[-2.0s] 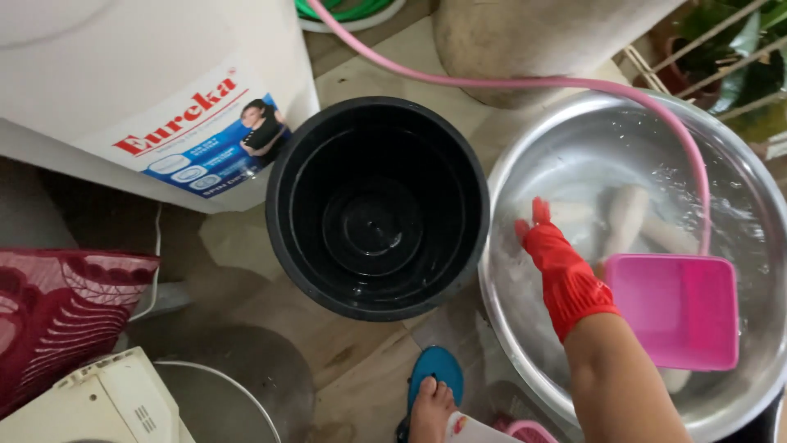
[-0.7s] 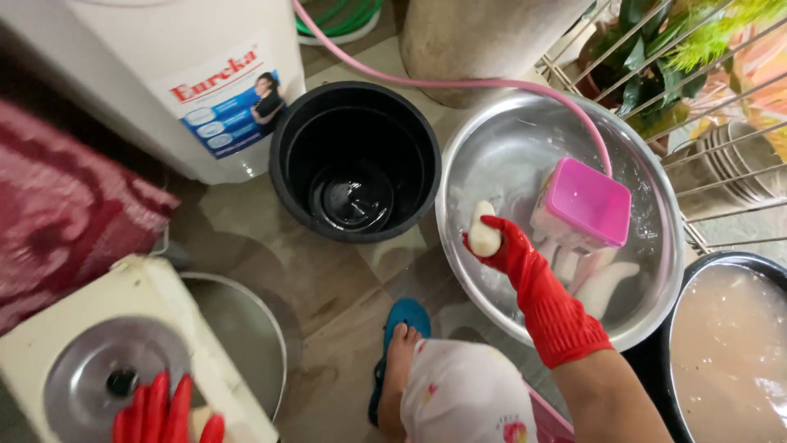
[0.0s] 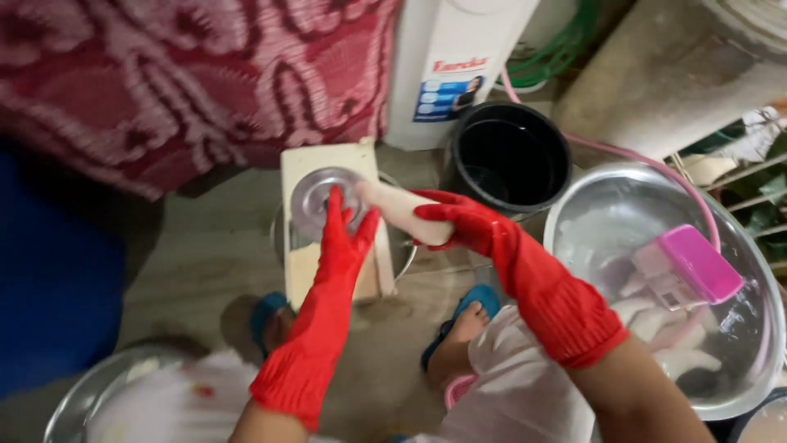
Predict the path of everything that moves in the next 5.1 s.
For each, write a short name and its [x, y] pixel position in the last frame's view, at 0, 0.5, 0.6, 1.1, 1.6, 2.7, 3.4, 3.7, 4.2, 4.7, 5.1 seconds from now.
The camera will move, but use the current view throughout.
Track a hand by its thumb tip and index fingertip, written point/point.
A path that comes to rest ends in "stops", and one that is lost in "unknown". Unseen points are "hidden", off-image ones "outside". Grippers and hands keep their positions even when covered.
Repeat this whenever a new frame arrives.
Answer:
peeled white cassava root: [405, 212] [325, 234] [337, 229] [331, 231] [329, 197] [315, 262] [319, 213] [322, 259] [323, 240] [322, 233] [321, 246]
left hand: [377, 216]/[337, 193] [339, 216]/[315, 202] [361, 211]/[326, 198] [361, 230]/[343, 216] [358, 204]/[341, 191] [336, 244]/[329, 237] [346, 212]/[329, 202] [345, 249]/[332, 239] [346, 230]/[329, 235] [344, 252]/[335, 242] [342, 233]/[333, 221]
right hand: [417, 210]/[417, 190] [361, 268]/[373, 238] [372, 259]/[379, 236] [377, 221]/[401, 206] [370, 201]/[400, 184] stops

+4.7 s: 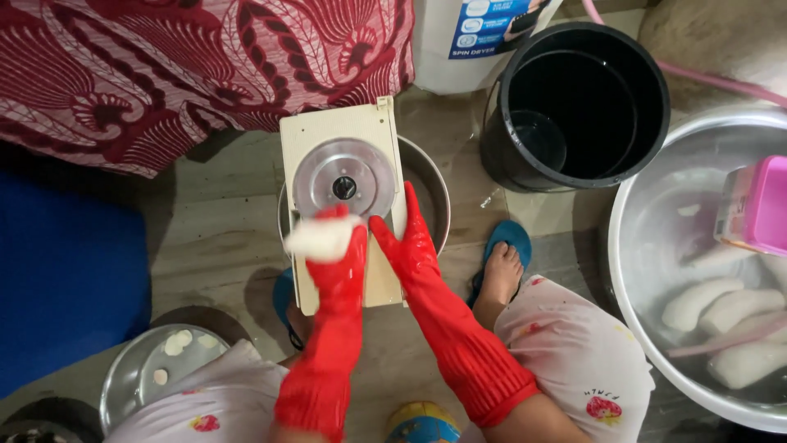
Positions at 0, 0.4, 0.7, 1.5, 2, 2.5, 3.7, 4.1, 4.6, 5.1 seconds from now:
peeled white cassava root: [323, 237] [323, 256] [323, 232] [316, 209] [316, 200] [317, 203] [320, 223] [322, 248] [322, 240] [320, 229]
left hand: [354, 251]/[340, 243] [348, 232]/[334, 220] [351, 222]/[337, 210] [358, 206]/[336, 198] [351, 204]/[334, 189] [364, 200]/[327, 181] [365, 216]/[333, 201] [362, 237]/[338, 221] [364, 232]/[337, 218] [366, 218]/[338, 204]

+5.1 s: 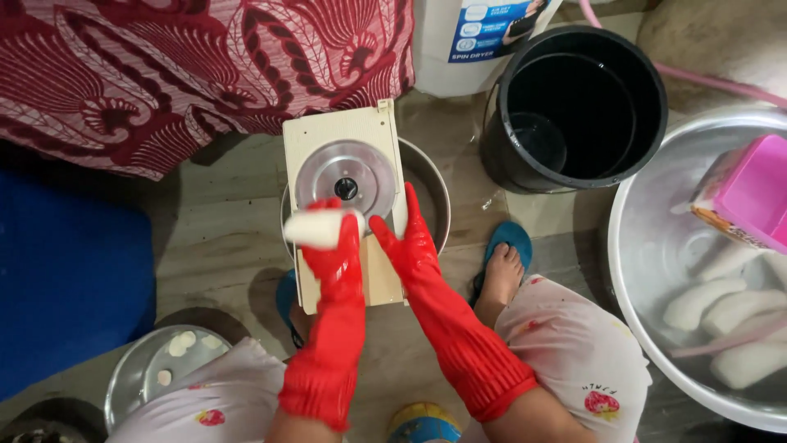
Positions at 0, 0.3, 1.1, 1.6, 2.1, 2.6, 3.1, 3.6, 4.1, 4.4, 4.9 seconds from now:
peeled white cassava root: [321, 228] [327, 265] [321, 210] [323, 220] [324, 225] [325, 233] [324, 237] [326, 250] [327, 253] [322, 210] [322, 205]
left hand: [366, 216]/[339, 203] [365, 246]/[334, 230] [361, 201]/[327, 188] [362, 206]/[329, 193] [366, 220]/[334, 204] [374, 226]/[339, 210] [363, 228]/[332, 214] [365, 236]/[336, 223] [369, 240]/[338, 225] [360, 203]/[324, 188] [336, 173]/[322, 177]

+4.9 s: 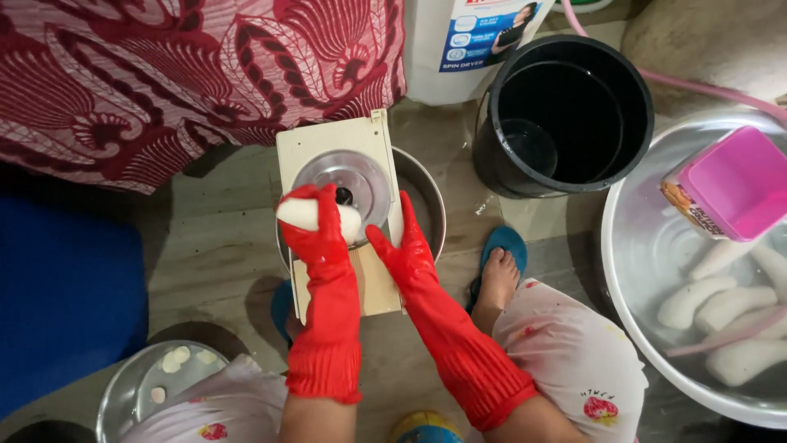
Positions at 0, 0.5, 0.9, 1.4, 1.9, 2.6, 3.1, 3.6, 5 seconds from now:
peeled white cassava root: [317, 218] [318, 246] [318, 267] [314, 260] [316, 248] [318, 214] [320, 216] [319, 218] [316, 206]
left hand: [331, 186]/[317, 190] [337, 219]/[339, 223] [340, 237]/[336, 242] [336, 234]/[328, 235] [332, 222]/[331, 223] [333, 191]/[331, 191] [337, 191]/[335, 195] [339, 197]/[331, 198] [339, 191]/[321, 192]

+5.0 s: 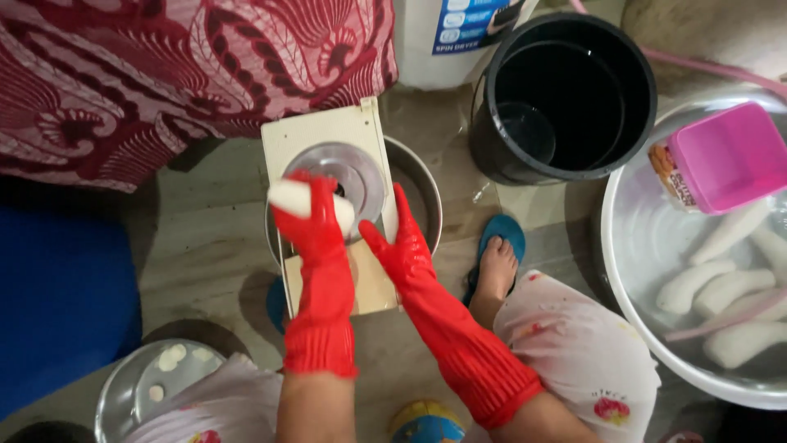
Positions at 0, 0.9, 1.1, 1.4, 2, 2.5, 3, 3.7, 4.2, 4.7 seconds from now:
peeled white cassava root: [310, 203] [315, 236] [317, 217] [316, 229] [310, 201] [314, 199] [310, 204] [317, 264] [318, 265] [317, 200]
left hand: [333, 187]/[314, 188] [338, 214]/[332, 215] [333, 188]/[324, 188] [337, 207]/[326, 208] [329, 184]/[318, 190] [328, 181]/[320, 178] [327, 183]/[323, 184] [342, 235]/[331, 234] [342, 233]/[330, 233] [340, 175]/[310, 159]

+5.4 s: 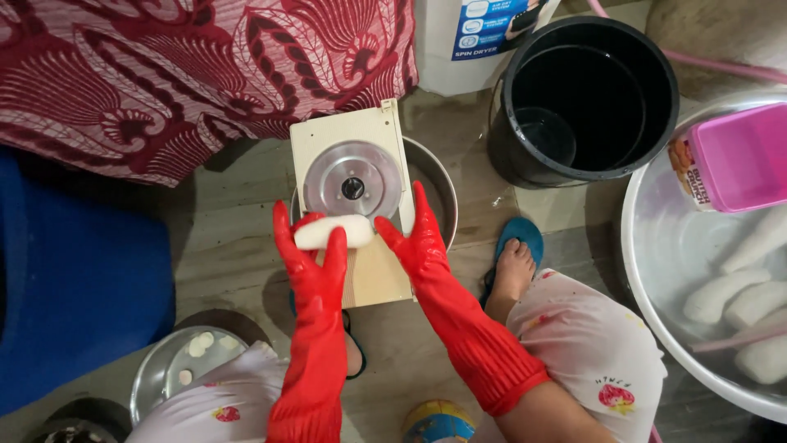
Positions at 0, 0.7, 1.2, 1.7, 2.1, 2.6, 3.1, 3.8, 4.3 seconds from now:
peeled white cassava root: [333, 233] [334, 237] [341, 249] [334, 197] [335, 222] [336, 225] [334, 219] [334, 204] [334, 201]
left hand: [343, 231]/[279, 209] [344, 232]/[312, 200] [356, 223]/[336, 217] [336, 175]/[321, 171] [345, 196]/[327, 195] [346, 199]/[331, 197] [342, 195]/[326, 193] [338, 179]/[326, 174] [341, 176]/[325, 172]

